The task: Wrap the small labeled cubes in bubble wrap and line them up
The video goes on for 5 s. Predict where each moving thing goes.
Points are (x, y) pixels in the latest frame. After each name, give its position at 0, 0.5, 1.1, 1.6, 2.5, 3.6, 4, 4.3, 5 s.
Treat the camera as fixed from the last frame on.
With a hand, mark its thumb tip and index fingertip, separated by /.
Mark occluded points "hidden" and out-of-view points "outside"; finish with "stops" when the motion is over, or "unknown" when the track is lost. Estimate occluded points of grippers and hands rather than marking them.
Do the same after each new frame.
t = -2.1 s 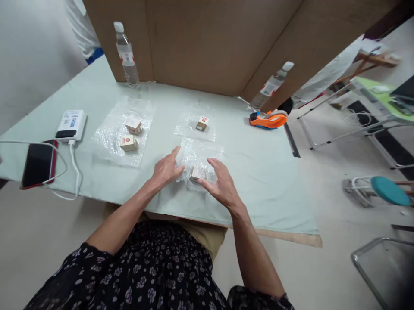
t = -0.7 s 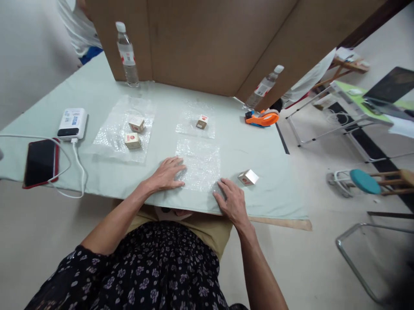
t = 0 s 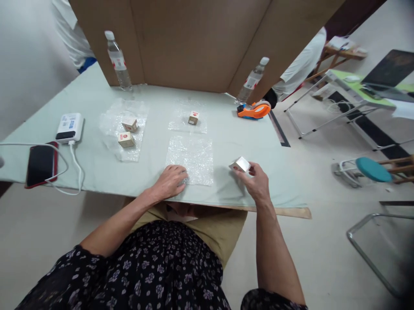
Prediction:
small labeled cube box: (240, 165) (192, 164) (190, 163) (190, 164) (191, 160) (192, 161) (192, 164) (192, 163) (184, 165)
clear bubble wrap sheet: (191, 160) (188, 161) (187, 162) (185, 161) (189, 158) (192, 151) (192, 153) (191, 152) (187, 155)
left hand: (183, 184)/(187, 179) (179, 186)/(183, 183) (178, 171)/(180, 172) (179, 167)/(181, 168) (182, 177)/(184, 177) (188, 159)/(187, 162) (187, 162)/(186, 163) (188, 161)/(186, 162) (168, 163)/(163, 158)
right hand: (235, 169)/(241, 163) (190, 169)/(192, 159) (190, 170)/(191, 159) (193, 159)/(192, 156) (191, 165)/(191, 155) (196, 161)/(197, 163) (196, 161)/(197, 162) (196, 167)/(191, 164) (186, 166)/(184, 163)

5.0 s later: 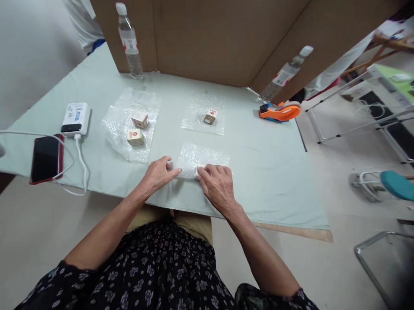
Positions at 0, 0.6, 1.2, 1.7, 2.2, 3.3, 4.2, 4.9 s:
small labeled cube box: (197, 172) (198, 173) hidden hidden hidden hidden hidden (207, 176)
clear bubble wrap sheet: (201, 162) (205, 162) (213, 161) (214, 161) (210, 167) (203, 162) (201, 162) (204, 165)
left hand: (180, 169)/(174, 161) (185, 169)/(181, 170) (200, 169)/(201, 167) (203, 171)/(204, 172) (203, 175)/(205, 176) (202, 175)/(205, 178) (203, 174)/(203, 168) (205, 176)/(209, 170)
right hand: (200, 175)/(197, 171) (200, 175)/(198, 171) (203, 176)/(202, 176) (208, 179)/(202, 180) (224, 182)/(232, 176) (211, 173)/(208, 177) (210, 180)/(204, 177) (213, 163)/(215, 162)

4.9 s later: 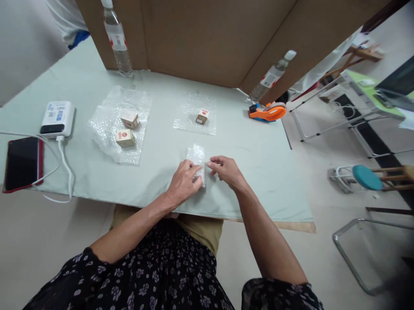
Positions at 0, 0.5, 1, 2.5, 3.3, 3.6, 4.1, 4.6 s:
small labeled cube box: (200, 177) (201, 178) (201, 179) (197, 177) (193, 176) (188, 184) stops
clear bubble wrap sheet: (197, 165) (197, 167) (200, 172) (197, 175) (193, 174) (187, 180) stops
left hand: (198, 176)/(202, 170) (197, 176)/(203, 169) (199, 176)/(202, 173) (190, 173)/(190, 172) (190, 178)/(198, 166) (187, 181)/(187, 177) (185, 180)/(182, 166) (185, 180)/(188, 172)
right hand: (206, 163)/(208, 162) (195, 155)/(199, 157) (197, 155)/(200, 157) (195, 189)/(195, 167) (194, 181)/(193, 167) (191, 180)/(187, 177) (193, 180)/(192, 173) (191, 176)/(184, 172)

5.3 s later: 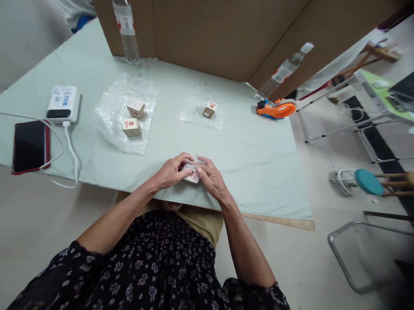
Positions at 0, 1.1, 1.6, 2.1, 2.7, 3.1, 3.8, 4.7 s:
left hand: (191, 171)/(194, 162) (191, 170)/(196, 164) (191, 170)/(194, 168) (191, 170)/(191, 152) (193, 169)/(197, 165) (192, 168)/(194, 166) (184, 179)/(194, 166) (191, 178)/(196, 165)
right hand: (197, 168)/(190, 164) (196, 167)/(186, 163) (198, 166)/(191, 162) (197, 168)/(197, 162) (197, 157)/(194, 159) (195, 170)/(189, 169) (192, 174)/(187, 175) (205, 182)/(207, 165)

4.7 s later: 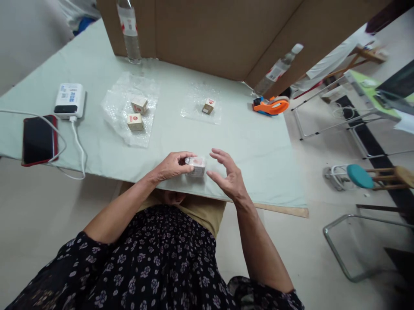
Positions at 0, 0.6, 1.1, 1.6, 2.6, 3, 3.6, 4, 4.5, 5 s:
small labeled cube box: (197, 168) (229, 158) (258, 134) stops
clear bubble wrap sheet: (197, 166) (228, 156) (257, 134) stops
small labeled cube box: (208, 106) (208, 106) (208, 106) (208, 106) (204, 138) (196, 156) (197, 158) (198, 157) (201, 156) (197, 157)
clear bubble wrap sheet: (202, 103) (202, 103) (202, 103) (202, 103) (202, 138) (195, 149) (194, 151) (197, 145) stops
left hand: (193, 168)/(197, 157) (220, 162)/(216, 146) (208, 167)/(215, 162) (202, 150)/(208, 146) (191, 155)/(191, 158) (187, 172)/(186, 175) (188, 171)/(185, 177) (191, 163)/(191, 164) (196, 156)/(196, 157) (188, 168)/(190, 170)
right hand: (207, 170)/(208, 155) (231, 160)/(235, 145) (259, 131)/(263, 129) (263, 124)/(263, 122) (205, 144)/(205, 132) (197, 161)/(198, 150) (197, 164)/(198, 152) (199, 161)/(200, 151) (205, 159)/(207, 161) (199, 165)/(197, 150)

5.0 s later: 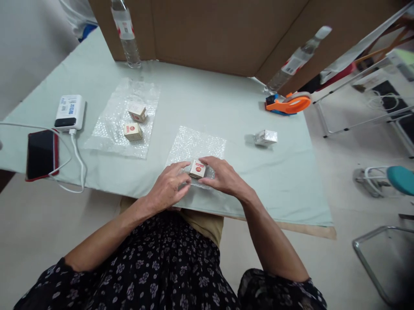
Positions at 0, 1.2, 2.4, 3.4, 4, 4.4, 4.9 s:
small labeled cube box: (197, 170) (198, 168) (190, 175) (186, 174) (193, 177) stops
clear bubble wrap sheet: (197, 155) (199, 153) (196, 157) (200, 157) (207, 160) (205, 162) (201, 166)
left hand: (187, 183)/(189, 185) (193, 165)/(193, 169) (181, 167)/(185, 167) (176, 168)/(172, 170) (187, 173)/(193, 176) (193, 175)/(195, 176) (193, 179)/(194, 179)
right hand: (199, 178)/(197, 161) (201, 170)/(203, 172) (194, 181)/(188, 175) (191, 178)/(186, 171) (196, 181)/(190, 178) (204, 185)/(201, 178) (212, 179)/(220, 173)

